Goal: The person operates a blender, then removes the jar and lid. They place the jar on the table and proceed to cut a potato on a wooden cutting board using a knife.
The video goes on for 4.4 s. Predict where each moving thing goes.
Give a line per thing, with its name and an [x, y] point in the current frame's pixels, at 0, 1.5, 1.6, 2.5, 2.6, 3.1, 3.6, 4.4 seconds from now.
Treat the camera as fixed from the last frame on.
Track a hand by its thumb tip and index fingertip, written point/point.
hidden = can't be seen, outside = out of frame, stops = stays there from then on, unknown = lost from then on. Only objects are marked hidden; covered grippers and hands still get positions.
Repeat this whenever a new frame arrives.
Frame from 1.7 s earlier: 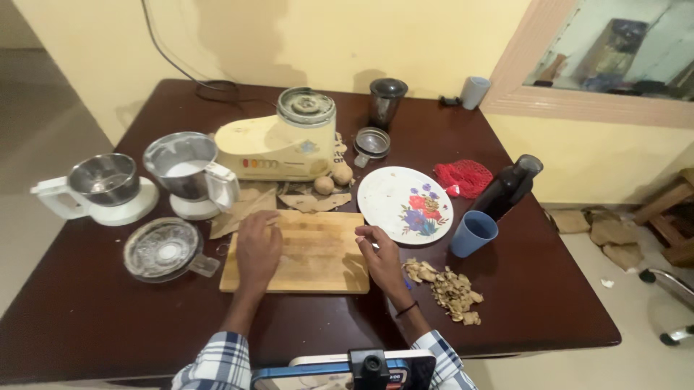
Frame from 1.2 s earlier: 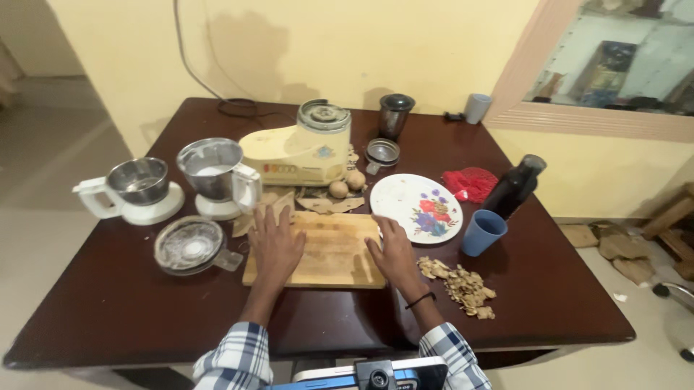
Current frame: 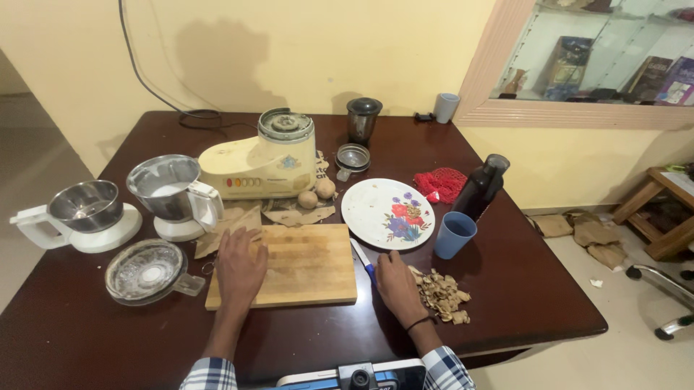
brown potato: [308, 199] [308, 199] [325, 178] [312, 189] [306, 196] [277, 236] [277, 254] [276, 259]
blue-handled knife: [364, 261] [364, 261] [364, 261] [364, 261] [364, 261] [393, 278] [389, 285] [386, 252]
left hand: [263, 247]/[255, 232] [306, 207]/[296, 192] [311, 206]/[301, 194] [311, 209]/[292, 193] [307, 214]/[288, 195] [287, 243]/[263, 225] [289, 263]/[266, 244] [288, 270]/[267, 246]
right hand: [377, 266]/[382, 265] [358, 251]/[364, 248] [361, 252]/[365, 248] [379, 257]/[381, 249] [378, 259]/[381, 250] [375, 280]/[382, 267] [377, 286]/[382, 272] [382, 264]/[385, 246]

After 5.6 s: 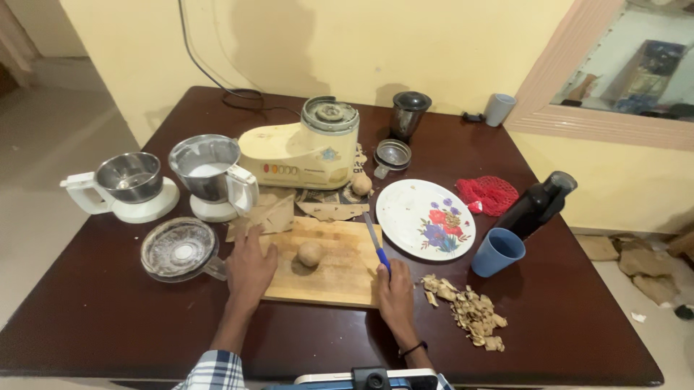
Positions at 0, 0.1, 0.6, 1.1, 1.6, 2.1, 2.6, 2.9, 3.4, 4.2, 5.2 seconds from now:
brown potato: [309, 255] [309, 255] [309, 255] [309, 255] [322, 255] [326, 244] stops
blue-handled knife: [377, 247] [377, 247] [381, 252] [391, 255] [392, 254] [370, 255] [342, 253] [341, 254] [337, 255] [334, 252] [348, 253]
left hand: [273, 245]/[260, 229] [273, 246]/[260, 229] [284, 253]/[267, 228] [298, 251]/[284, 238] [334, 265]/[321, 243] [338, 256]/[323, 233] [332, 258]/[321, 237] [332, 257]/[322, 232] stops
right hand: [382, 267]/[385, 267] [383, 268]/[385, 265] [386, 270]/[387, 271] [397, 272]/[398, 272] [398, 271]/[400, 272] [374, 272]/[380, 258] [349, 276]/[350, 254] [350, 281]/[348, 257] [345, 289]/[344, 260] [349, 289]/[344, 258] [356, 279]/[356, 259]

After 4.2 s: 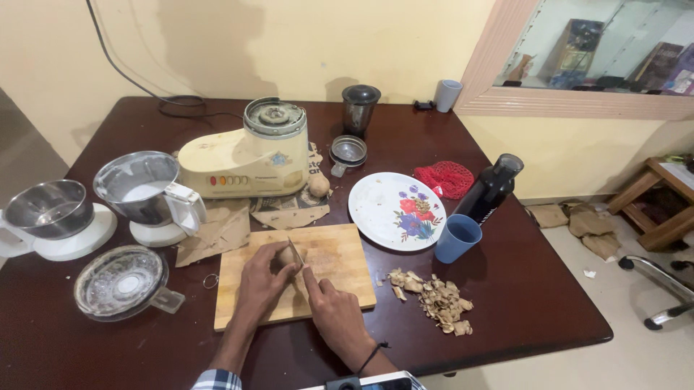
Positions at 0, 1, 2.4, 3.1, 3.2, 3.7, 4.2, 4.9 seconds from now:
blue-handled knife: [299, 261] [313, 261] [295, 258] [292, 254] [291, 255] [291, 250] [288, 252] [293, 262]
right hand: [319, 298]/[310, 266] [324, 287]/[323, 266] [307, 286]/[304, 259] [303, 280]/[299, 258] [306, 283]/[300, 258] [306, 268]/[298, 254] [303, 281]/[301, 258] [309, 296]/[301, 260]

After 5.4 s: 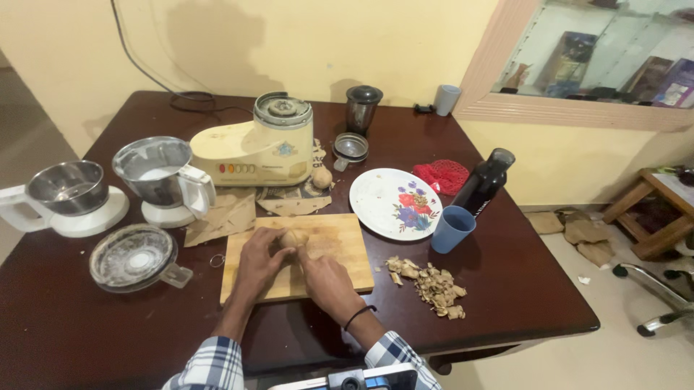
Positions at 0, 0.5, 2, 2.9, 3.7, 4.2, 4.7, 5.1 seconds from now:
brown potato: [292, 241] [287, 239] [260, 238] stops
potato half: hidden [299, 239] [298, 240] [299, 241] [300, 242] [313, 240] [337, 239] [320, 238]
blue-handled knife: [297, 248] [302, 258] [337, 236] [302, 233] [302, 231] [317, 228] [343, 226] [321, 225]
left hand: [294, 251]/[286, 230] [292, 250]/[281, 231] [272, 253]/[246, 215] [273, 260]/[248, 219] [269, 256]/[252, 231] [267, 251]/[246, 230] [268, 249]/[240, 216] [287, 241]/[269, 213]
right hand: [313, 272]/[304, 245] [320, 291]/[312, 263] [343, 252]/[342, 241] [301, 264]/[302, 224] [301, 259]/[302, 224] [309, 254]/[316, 226] [330, 254]/[344, 233] [314, 252]/[325, 232]

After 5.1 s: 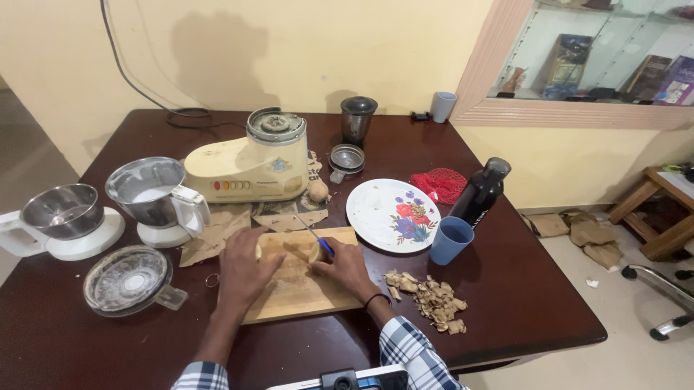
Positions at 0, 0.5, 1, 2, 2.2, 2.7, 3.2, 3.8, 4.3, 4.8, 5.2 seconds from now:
blue-handled knife: [318, 238] [348, 239] [373, 253] [370, 265] [367, 265] [363, 266] [355, 266] [334, 264] [331, 265] [329, 264] [325, 257]
left hand: [282, 257]/[264, 229] [317, 266]/[305, 231] [322, 267]/[323, 240] [330, 259]/[307, 241] [324, 265]/[304, 247] [325, 259]/[312, 235] [329, 262]/[309, 244] [329, 261]/[310, 243] [325, 263]/[312, 244] stops
right hand: [311, 267]/[322, 245] [337, 261]/[349, 236] [376, 265]/[383, 252] [374, 277]/[376, 264] [370, 278]/[373, 265] [366, 278]/[368, 264] [359, 279]/[360, 266] [349, 295]/[343, 265] [351, 296]/[340, 267] [349, 298]/[338, 268] [342, 290]/[333, 261]

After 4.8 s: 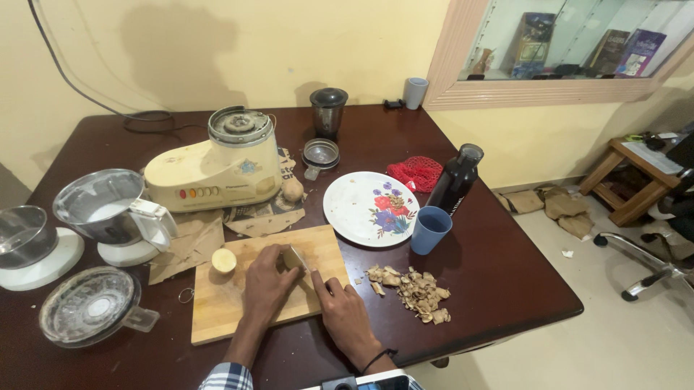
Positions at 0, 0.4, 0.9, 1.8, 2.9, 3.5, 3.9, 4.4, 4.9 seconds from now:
blue-handled knife: [307, 268] [302, 261] [304, 264] [302, 264] [299, 253] [299, 251] [304, 258] [314, 266] [338, 264]
right hand: [330, 301]/[317, 271] [322, 294]/[310, 264] [325, 295]/[314, 267] [324, 294]/[313, 266] [320, 282]/[306, 257] [318, 278]/[308, 254] [323, 283]/[312, 259] [333, 294]/[323, 270] [345, 281]/[343, 262]

